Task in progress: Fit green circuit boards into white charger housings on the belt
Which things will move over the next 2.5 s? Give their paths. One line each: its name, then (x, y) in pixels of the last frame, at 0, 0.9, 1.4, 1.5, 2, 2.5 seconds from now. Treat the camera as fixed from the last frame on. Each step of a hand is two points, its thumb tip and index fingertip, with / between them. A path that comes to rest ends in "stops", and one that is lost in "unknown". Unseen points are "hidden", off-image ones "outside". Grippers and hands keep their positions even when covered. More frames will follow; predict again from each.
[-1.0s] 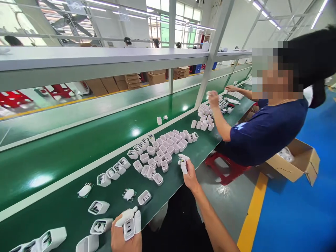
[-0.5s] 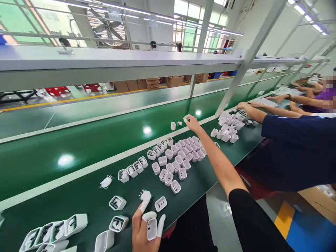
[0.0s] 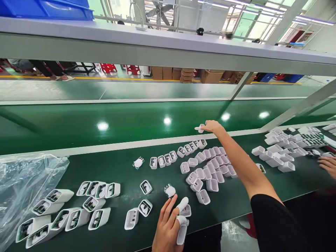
assembled white charger: (202, 128) (198, 122) (199, 117) hidden hidden hidden
white charger housing: hidden hidden (191, 123) (190, 123) (180, 126) (207, 144)
left hand: (174, 224)/(184, 222) (176, 226)/(184, 228) (176, 228)/(185, 227) (176, 227)/(186, 226) (176, 226)/(185, 223) (172, 215)/(179, 217)
right hand: (200, 129)/(205, 127) (196, 126)/(200, 123) (191, 127)/(192, 125) (190, 127)/(191, 125) (181, 130)/(182, 126) (199, 150)/(198, 145)

